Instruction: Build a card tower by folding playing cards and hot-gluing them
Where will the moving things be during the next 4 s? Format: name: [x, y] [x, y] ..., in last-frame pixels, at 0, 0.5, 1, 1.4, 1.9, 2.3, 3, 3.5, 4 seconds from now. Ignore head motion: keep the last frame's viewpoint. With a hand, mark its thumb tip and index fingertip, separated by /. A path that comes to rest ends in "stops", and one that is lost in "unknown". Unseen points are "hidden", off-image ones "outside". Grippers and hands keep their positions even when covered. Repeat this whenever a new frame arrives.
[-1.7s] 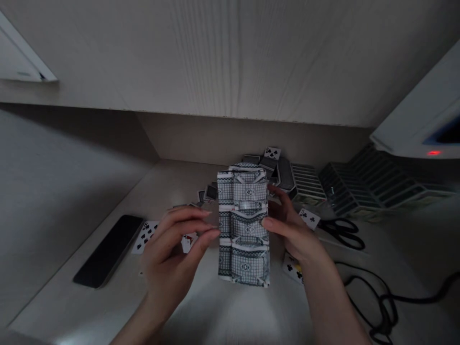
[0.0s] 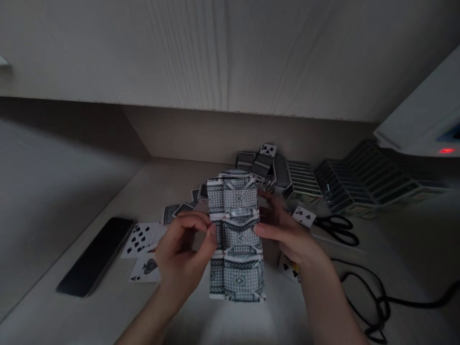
folded playing card tower: [236, 237] [232, 233] [251, 234] [251, 234] [251, 234] [251, 234] [251, 234] [251, 234] [250, 218]
left hand: [211, 226]/[206, 235] [216, 214]/[213, 217] [229, 217]/[234, 219] [235, 220]/[237, 225] [241, 220]/[245, 225] [229, 206]/[228, 221] [201, 224]/[193, 229] [251, 255]/[253, 258] [276, 243]/[269, 235]
right hand: [254, 227]/[255, 193] [244, 210]/[238, 206] [244, 224]/[232, 219] [248, 224]/[239, 225] [248, 226]/[246, 225] [252, 214]/[247, 216] [271, 203]/[260, 211] [274, 197]/[276, 207] [304, 190]/[301, 203]

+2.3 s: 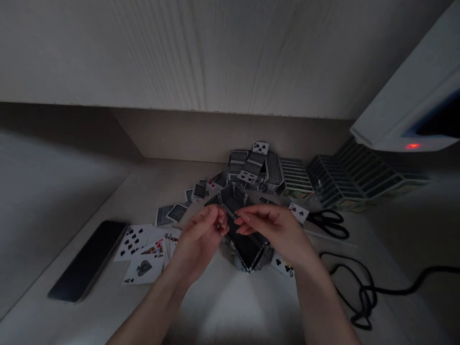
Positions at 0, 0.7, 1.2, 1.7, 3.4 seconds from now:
folded playing card tower: [239, 232] [239, 232] [239, 232] [241, 216] [206, 229]
yellow hot glue gun: [294, 231] [294, 231] [294, 231] [294, 231] [280, 224]
left hand: [217, 206]/[217, 221] [192, 225]/[184, 230] [242, 253]/[243, 256] [268, 240]/[261, 233] [188, 262]/[190, 255]
right hand: [241, 213]/[237, 215] [260, 201]/[250, 209] [263, 195]/[265, 205] [292, 187]/[290, 200] [273, 228]/[282, 243]

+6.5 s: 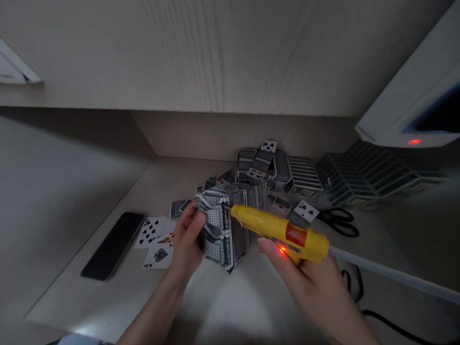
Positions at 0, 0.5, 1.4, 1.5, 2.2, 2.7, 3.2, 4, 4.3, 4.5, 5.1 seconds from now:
folded playing card tower: [227, 224] [223, 219] [222, 216] [221, 214] [221, 212] [222, 211] [222, 211] [221, 210] [221, 209] [219, 208] [214, 211]
yellow hot glue gun: [283, 235] [278, 228] [274, 231] [271, 234] [271, 236] [272, 246] [272, 248] [272, 256] [273, 259] [283, 256] [296, 225]
left hand: [205, 214]/[206, 203] [202, 213]/[203, 203] [197, 208]/[200, 202] [195, 207]/[199, 199] [194, 207]/[197, 200] [196, 205]/[199, 200] [196, 205]/[200, 200] [193, 202]/[197, 204] [194, 201]/[197, 205] [188, 197]/[195, 197] [177, 202]/[186, 200]
right hand: [259, 244]/[253, 237] [258, 238]/[249, 235] [256, 245]/[246, 231] [255, 246]/[245, 230] [255, 252]/[245, 240] [258, 256]/[254, 259] [258, 264]/[253, 257] [260, 270]/[251, 259] [262, 273]/[250, 258] [270, 261]/[264, 264] [293, 231]/[297, 234]

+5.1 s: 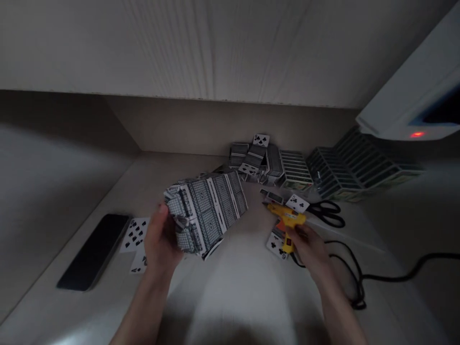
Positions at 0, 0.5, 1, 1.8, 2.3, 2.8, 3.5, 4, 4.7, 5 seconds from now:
folded playing card tower: [206, 211] [217, 232] [216, 240] [225, 237] [225, 239] [228, 241] [232, 256] stops
left hand: [164, 203]/[174, 200] [180, 216]/[186, 206] [201, 227]/[203, 209] [219, 220]/[222, 202] [232, 190]/[232, 176] [219, 227]/[217, 194] [224, 217]/[224, 208] [225, 220]/[224, 212] stops
right hand: [286, 226]/[289, 228] [245, 225]/[247, 202] [211, 224]/[210, 196] [223, 219]/[210, 194] [234, 215]/[234, 191] [239, 215]/[235, 199] [240, 215]/[240, 207] [241, 218]/[243, 212] stops

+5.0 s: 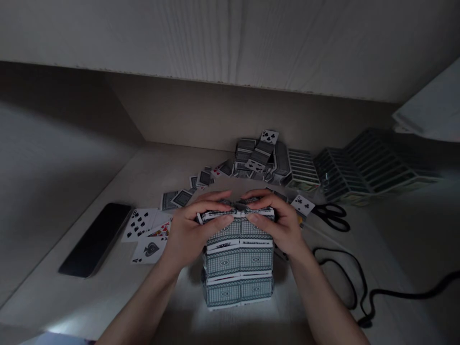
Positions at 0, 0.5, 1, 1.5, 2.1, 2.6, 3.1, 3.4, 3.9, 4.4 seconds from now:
left hand: [233, 217]/[232, 211] [231, 217]/[231, 212] [232, 218]/[231, 213] [231, 221]/[232, 214] [225, 225]/[229, 211] stops

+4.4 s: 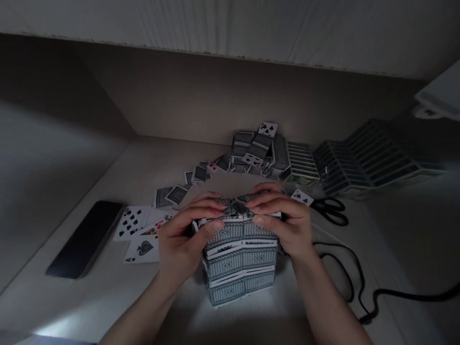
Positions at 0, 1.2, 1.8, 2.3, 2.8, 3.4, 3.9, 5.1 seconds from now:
right hand: [254, 219]/[256, 213] [254, 219]/[256, 213] [274, 222]/[257, 214] [266, 218]/[256, 212] [266, 218]/[256, 211] [266, 220]/[256, 212] [273, 213]/[256, 212] [271, 213]/[257, 211]

